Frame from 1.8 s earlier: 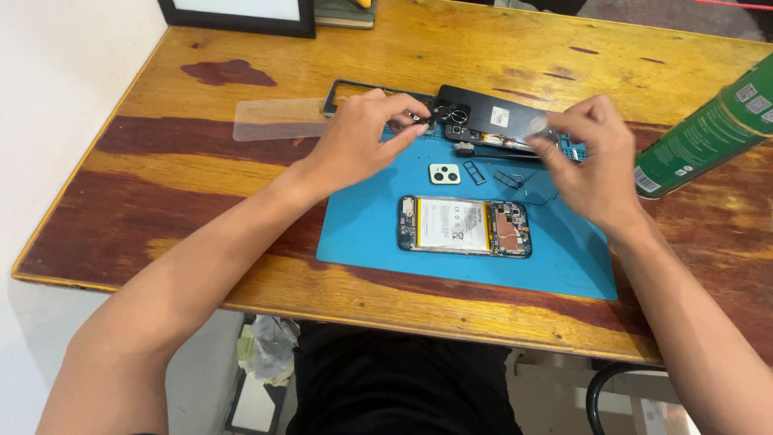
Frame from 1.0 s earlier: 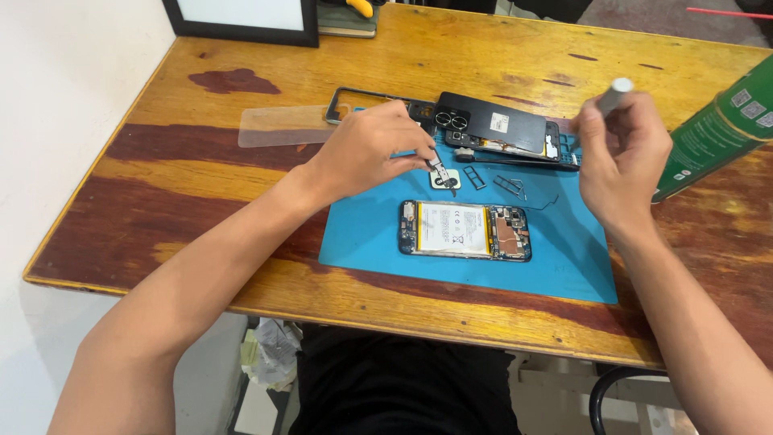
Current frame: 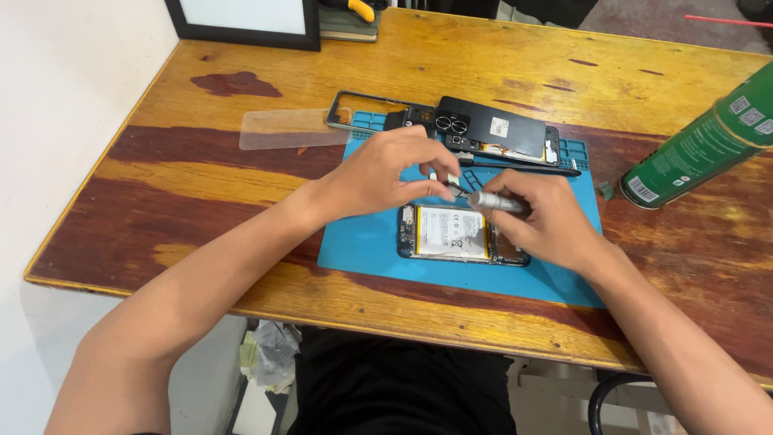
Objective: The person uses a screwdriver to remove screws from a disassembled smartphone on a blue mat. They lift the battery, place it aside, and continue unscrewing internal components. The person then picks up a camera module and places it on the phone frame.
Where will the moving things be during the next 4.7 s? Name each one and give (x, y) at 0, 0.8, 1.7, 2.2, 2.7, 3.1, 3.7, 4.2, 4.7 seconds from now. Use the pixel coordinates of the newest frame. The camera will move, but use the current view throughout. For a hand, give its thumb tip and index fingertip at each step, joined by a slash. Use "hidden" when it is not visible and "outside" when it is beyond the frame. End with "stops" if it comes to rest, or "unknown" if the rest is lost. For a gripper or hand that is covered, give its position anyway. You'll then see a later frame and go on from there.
silver precision screwdriver: (500, 203) (504, 191) (509, 187) (512, 187) (503, 188) (510, 176) (506, 175) (533, 173) (513, 191)
small black and silver speaker module: (455, 185) (471, 200) (452, 162) (415, 182) (424, 183) (438, 132) (478, 165) (441, 133) (400, 194)
left hand: (447, 198)/(453, 175) (458, 222)/(485, 169) (445, 172)/(450, 134) (417, 191)/(434, 157) (423, 174)/(413, 168) (421, 130)/(428, 101) (459, 167)/(462, 163) (442, 137)/(440, 137) (422, 183)/(416, 172)
right hand: (489, 212)/(486, 196) (486, 197)/(489, 159) (487, 194)/(492, 164) (488, 194)/(497, 175) (491, 195)/(498, 181) (504, 183)/(503, 176) (493, 179)/(499, 159) (521, 174)/(530, 161) (516, 202)/(517, 180)

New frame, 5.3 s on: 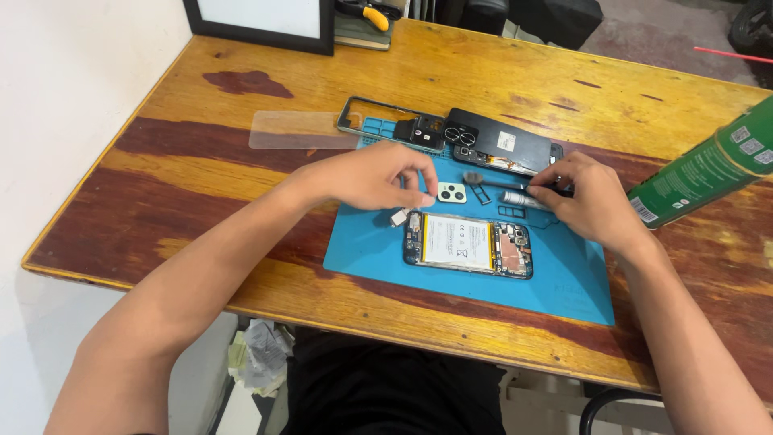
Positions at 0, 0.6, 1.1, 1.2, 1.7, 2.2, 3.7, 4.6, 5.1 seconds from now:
small black and silver speaker module: (402, 215) (381, 212) hidden hidden hidden hidden hidden hidden hidden
black cleaning brush: (513, 185) (516, 203) (540, 168) (545, 174) (527, 219) (507, 234) (515, 246) (491, 246) (499, 245)
opened smartphone with white battery: (469, 244) (469, 244) (469, 244) (469, 244) (432, 249) stops
left hand: (429, 207)/(429, 198) (408, 200)/(412, 193) (439, 278)/(466, 200) (436, 273)/(467, 203) (392, 272)/(420, 217) (393, 273)/(421, 219) (418, 259)/(422, 213) (422, 256)/(423, 213) (422, 253)/(423, 212)
right hand: (535, 195)/(535, 181) (538, 205)/(540, 198) (554, 169)/(555, 168) (564, 153)/(565, 176) (533, 212)/(558, 218) (512, 230)/(547, 232) (513, 245)/(554, 238) (497, 248)/(533, 246) (508, 243)/(539, 243)

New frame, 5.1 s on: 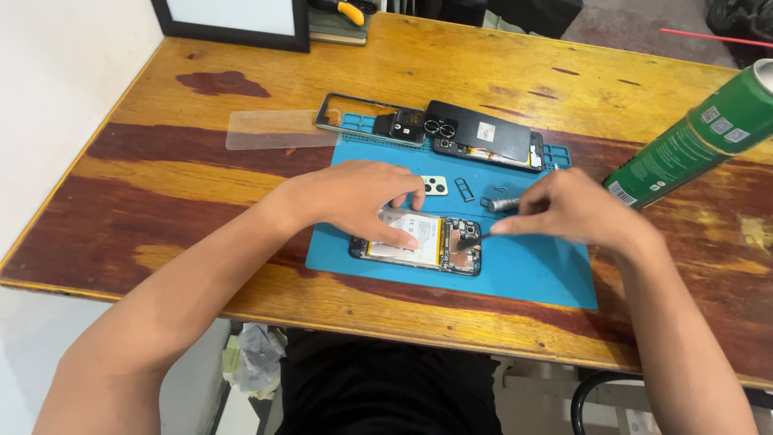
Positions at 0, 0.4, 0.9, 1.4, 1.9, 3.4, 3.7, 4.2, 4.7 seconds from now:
black cleaning brush: (484, 237) (485, 243) (507, 227) (504, 231) (492, 231) (477, 218) (474, 216) (475, 224) (476, 234)
right hand: (497, 235)/(528, 233) (499, 241)/(537, 244) (521, 227)/(559, 233) (516, 230)/(556, 234) (505, 228)/(549, 234) (491, 219)/(527, 225) (490, 216)/(525, 222) (487, 227)/(529, 231) (487, 237)/(528, 238)

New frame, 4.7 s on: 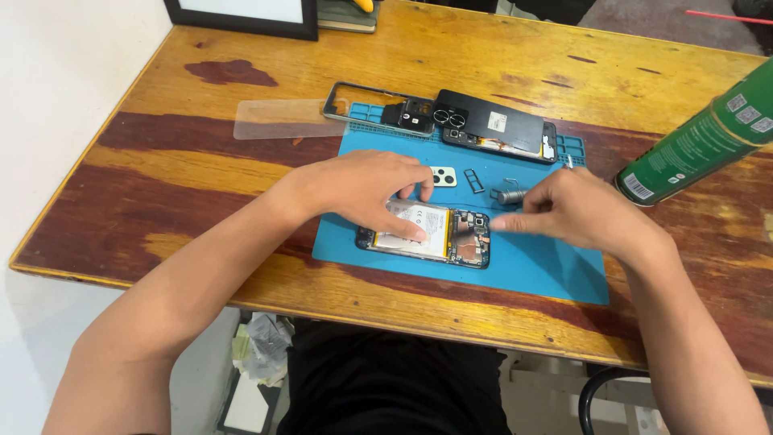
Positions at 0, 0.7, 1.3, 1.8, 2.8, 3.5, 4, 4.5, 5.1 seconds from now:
black cleaning brush: (484, 227) (507, 241) (492, 248) (496, 228) (498, 208) (479, 255) (482, 235) (484, 238) (494, 224)
left hand: (418, 241)/(419, 198) (416, 239)/(417, 197) (417, 240)/(417, 198) (418, 239)/(417, 198) (416, 240)/(417, 199) (427, 190)/(413, 192) (380, 147)/(373, 134) (344, 203)/(380, 155) (354, 198)/(372, 154)
right hand: (495, 230)/(538, 231) (520, 240)/(570, 241) (503, 245)/(555, 243) (511, 227)/(556, 227) (509, 204)/(553, 216) (492, 250)/(537, 248) (493, 233)/(532, 235) (502, 239)/(523, 239) (506, 224)/(544, 233)

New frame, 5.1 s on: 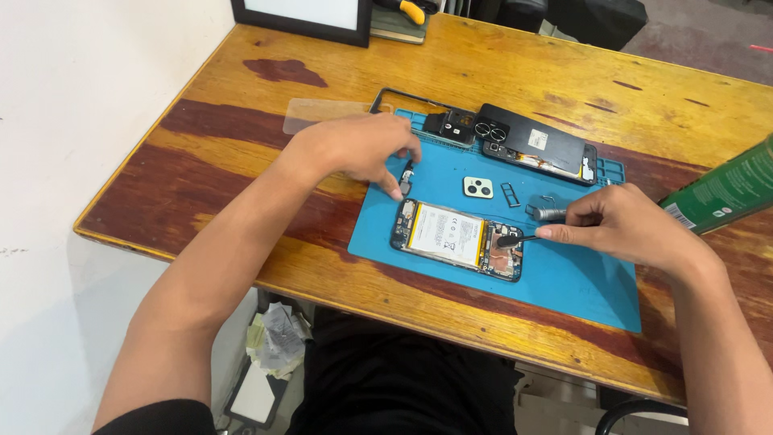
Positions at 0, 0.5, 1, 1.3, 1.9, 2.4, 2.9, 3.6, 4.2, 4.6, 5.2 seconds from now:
small black and silver speaker module: (406, 179) (413, 156) (412, 135) (418, 136) (437, 153) (417, 193) (407, 212) (404, 220) (404, 219) (406, 215) (403, 224)
black cleaning brush: (527, 238) (526, 238) (526, 237) (541, 201) (538, 193) stops
left hand: (392, 201)/(411, 160) (413, 150)/(407, 136) (409, 120)/(409, 117) (408, 116)/(415, 109) (428, 162)/(428, 151) (416, 204)/(423, 182) (401, 222)/(412, 200) (398, 228)/(408, 207) (391, 239)/(408, 204) (402, 250)/(411, 199) (408, 228)/(413, 203)
right hand: (539, 239)/(578, 252) (536, 237)/(576, 251) (536, 237)/(575, 251) (552, 204)/(574, 212) (552, 206)/(557, 198) (552, 208)/(557, 204) (550, 209)/(556, 205) (551, 207)/(559, 198) stops

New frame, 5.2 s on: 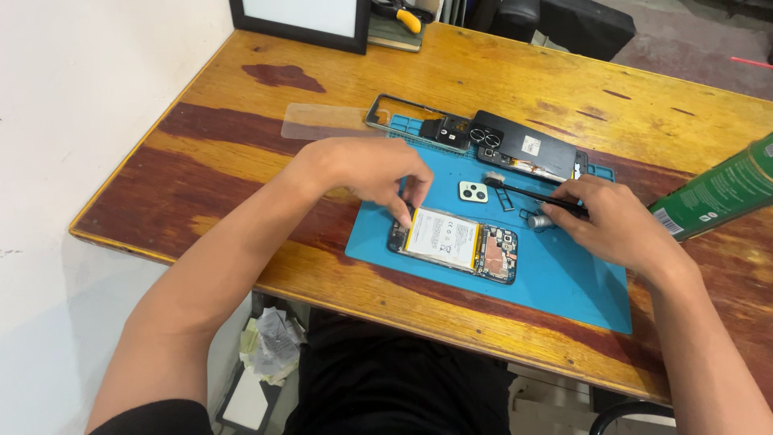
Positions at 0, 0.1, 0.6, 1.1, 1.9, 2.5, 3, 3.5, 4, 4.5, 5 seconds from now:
small black and silver speaker module: (401, 226) (401, 228) (400, 228) (401, 227) (401, 227) (401, 227) (401, 227) (407, 219) (429, 208) (450, 204) (462, 205)
black cleaning brush: (534, 196) (534, 196) (535, 197) (534, 198) (534, 198) (532, 197) (531, 198) (534, 198) (496, 181) (496, 181) hidden
opened smartphone with white battery: (453, 244) (453, 244) (453, 244) (453, 244) (453, 244) (453, 244) (453, 244) (456, 245) (474, 232) (492, 222) (506, 217)
left hand: (406, 230)/(411, 205) (403, 227)/(414, 202) (403, 227)/(406, 202) (412, 214)/(411, 200) (413, 208)/(411, 200) (410, 214)/(405, 200) (414, 210)/(413, 200) (402, 263)/(420, 205) (423, 245)/(456, 186) (469, 187)/(478, 177) (483, 187)/(479, 181)
right hand: (548, 210)/(555, 201) (548, 210)/(555, 199) (548, 212)/(557, 200) (547, 212)/(554, 199) (547, 212)/(554, 202) (545, 211)/(551, 201) (545, 212)/(554, 201) (529, 222)/(546, 198) (472, 284)/(495, 199) (488, 260)/(505, 186) (504, 253)/(514, 180)

